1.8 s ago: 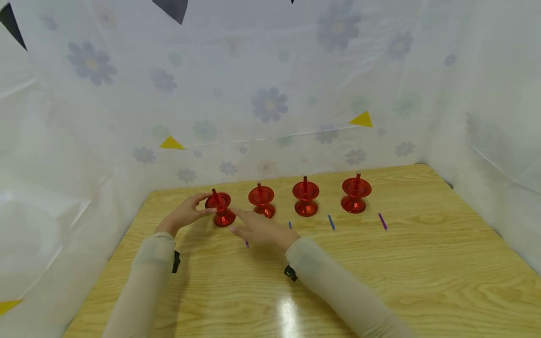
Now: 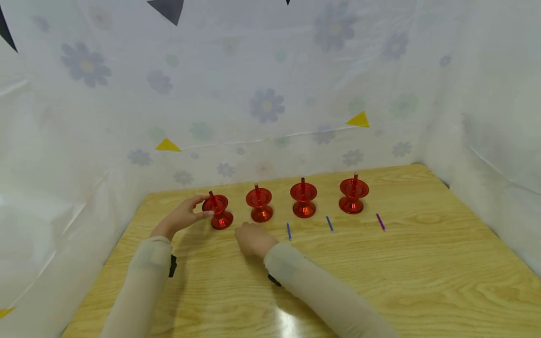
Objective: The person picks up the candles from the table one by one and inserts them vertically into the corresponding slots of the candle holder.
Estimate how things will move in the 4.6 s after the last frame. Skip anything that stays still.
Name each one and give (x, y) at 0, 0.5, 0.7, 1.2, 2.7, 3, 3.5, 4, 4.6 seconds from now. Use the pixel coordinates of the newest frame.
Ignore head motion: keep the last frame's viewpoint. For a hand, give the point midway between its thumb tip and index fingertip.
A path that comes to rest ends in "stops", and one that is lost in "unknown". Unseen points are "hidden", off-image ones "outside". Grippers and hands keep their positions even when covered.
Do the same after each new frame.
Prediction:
purple candle: (238, 244) (234, 246) (238, 242) (230, 228) (212, 187) stops
right hand: (244, 242) (242, 244) (245, 242) (238, 229) (213, 187) (212, 189) stops

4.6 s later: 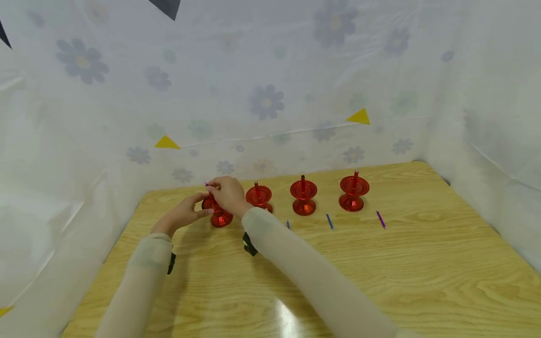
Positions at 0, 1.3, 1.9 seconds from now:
right hand: (208, 186) (214, 194) (223, 189)

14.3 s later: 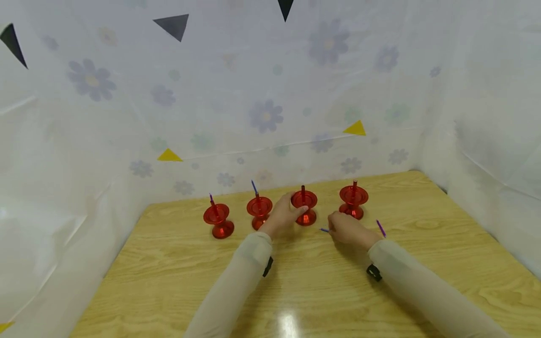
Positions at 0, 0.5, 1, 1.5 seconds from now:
blue candle: (326, 230) (329, 236) (323, 223) (313, 192)
right hand: (333, 231) (336, 236) (331, 223) (318, 194)

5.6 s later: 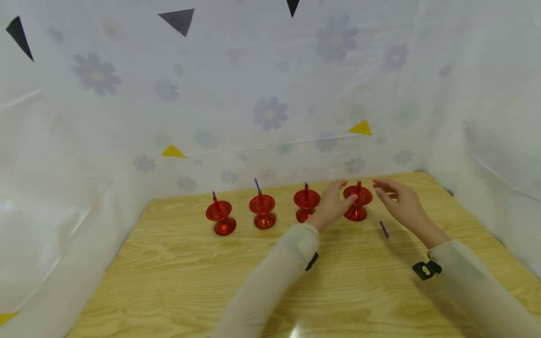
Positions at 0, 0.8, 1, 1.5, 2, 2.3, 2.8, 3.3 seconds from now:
purple candle: (385, 229) (385, 229) (385, 229) (385, 229) (382, 225) (379, 229) (386, 212) (386, 182)
right hand: (376, 185) (382, 198) (382, 202) (383, 224) (386, 231) (388, 231) (393, 216) (387, 185)

